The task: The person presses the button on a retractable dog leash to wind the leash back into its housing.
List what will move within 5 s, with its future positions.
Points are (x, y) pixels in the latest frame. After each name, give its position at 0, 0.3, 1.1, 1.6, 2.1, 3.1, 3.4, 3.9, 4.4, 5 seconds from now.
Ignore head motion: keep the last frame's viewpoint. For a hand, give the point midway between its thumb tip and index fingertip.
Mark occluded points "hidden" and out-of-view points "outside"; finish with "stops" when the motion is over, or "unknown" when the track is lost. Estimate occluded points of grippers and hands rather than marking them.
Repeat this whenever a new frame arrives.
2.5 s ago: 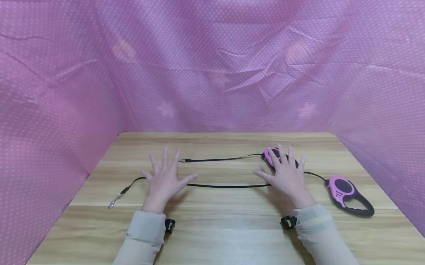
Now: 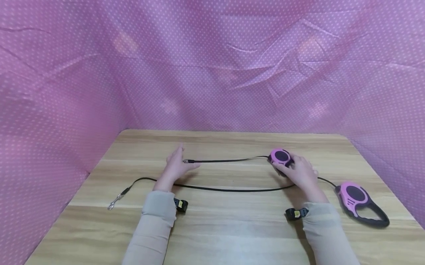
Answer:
left hand: (187, 153) (189, 155) (190, 161) (187, 167) (184, 169) (182, 157) (180, 155) (178, 152) stops
right hand: (278, 158) (279, 161) (278, 165) (279, 172) (277, 176) (279, 169) (281, 166) stops

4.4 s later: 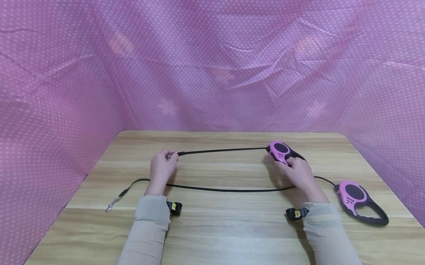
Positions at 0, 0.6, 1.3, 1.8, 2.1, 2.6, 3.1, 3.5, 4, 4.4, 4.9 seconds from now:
pink and black retractable dog leash: (282, 152) (282, 151) (279, 153) (277, 154) (275, 154) (273, 155) (271, 156) (270, 156) (267, 157) (265, 157) (263, 157)
left hand: (173, 153) (174, 152) (175, 153) (177, 152) (179, 153) (181, 154) (184, 155) (186, 155) (187, 156) stops
right hand: (277, 166) (278, 164) (275, 166) (274, 167) (272, 167) (270, 168) (269, 167) (268, 168) (265, 168) (263, 168) (261, 169)

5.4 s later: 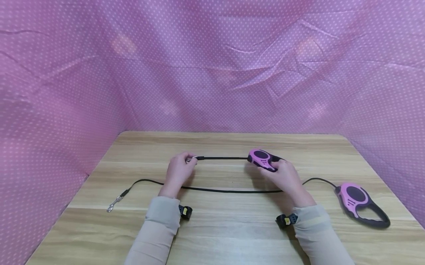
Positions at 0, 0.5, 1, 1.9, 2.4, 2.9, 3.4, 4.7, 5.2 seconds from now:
pink and black retractable dog leash: (263, 159) (262, 159) (261, 159) (259, 161) (258, 161) (257, 162) (257, 162) (253, 163) (252, 164)
left hand: (194, 158) (196, 158) (197, 159) (201, 160) (203, 162) (205, 163) (206, 163) (211, 166) (212, 167)
right hand: (261, 171) (260, 171) (259, 171) (257, 172) (257, 172) (256, 173) (255, 172) (252, 174) (252, 176)

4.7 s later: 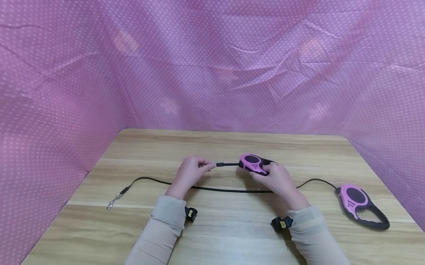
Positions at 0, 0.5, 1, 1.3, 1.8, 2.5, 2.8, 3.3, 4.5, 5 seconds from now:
pink and black retractable dog leash: (254, 163) (253, 164) (252, 165) (251, 166) (250, 167) (249, 167) (248, 167) (248, 167) stops
left hand: (211, 166) (213, 166) (214, 167) (215, 169) (217, 170) (218, 170) (217, 169) (216, 169) (213, 174) (211, 175)
right hand: (253, 174) (252, 176) (252, 177) (251, 176) (249, 178) (248, 179) (249, 180) (249, 180) (247, 181) (244, 179)

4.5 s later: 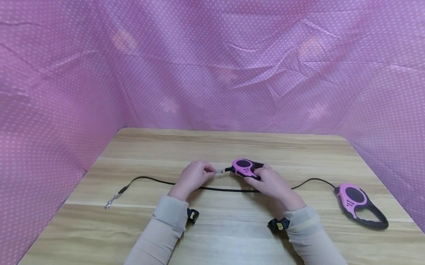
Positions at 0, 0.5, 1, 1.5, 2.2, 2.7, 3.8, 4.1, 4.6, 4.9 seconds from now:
left hand: (212, 174) (211, 174) (211, 173) (210, 175) (208, 167) (209, 161) (187, 166) (178, 168) (164, 172) (156, 176)
right hand: (247, 180) (244, 179) (245, 180) (245, 182) (247, 172) (249, 169) (274, 172) (282, 174) (297, 180) (306, 183)

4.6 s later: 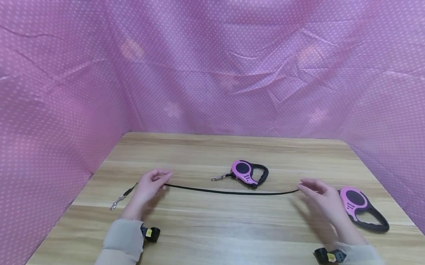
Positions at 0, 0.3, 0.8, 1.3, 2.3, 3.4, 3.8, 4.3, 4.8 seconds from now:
pink and black retractable dog leash: (359, 205) (359, 205) (359, 205) (358, 206) (357, 206) (358, 207) (355, 207) (349, 205) (338, 204)
left hand: (168, 174) (160, 177) (148, 181) (138, 184) (126, 192) (128, 196) (132, 195) (133, 195) (134, 191)
right hand: (297, 182) (307, 185) (318, 189) (331, 189) (355, 198) (360, 206) (358, 210) (357, 210) (346, 206)

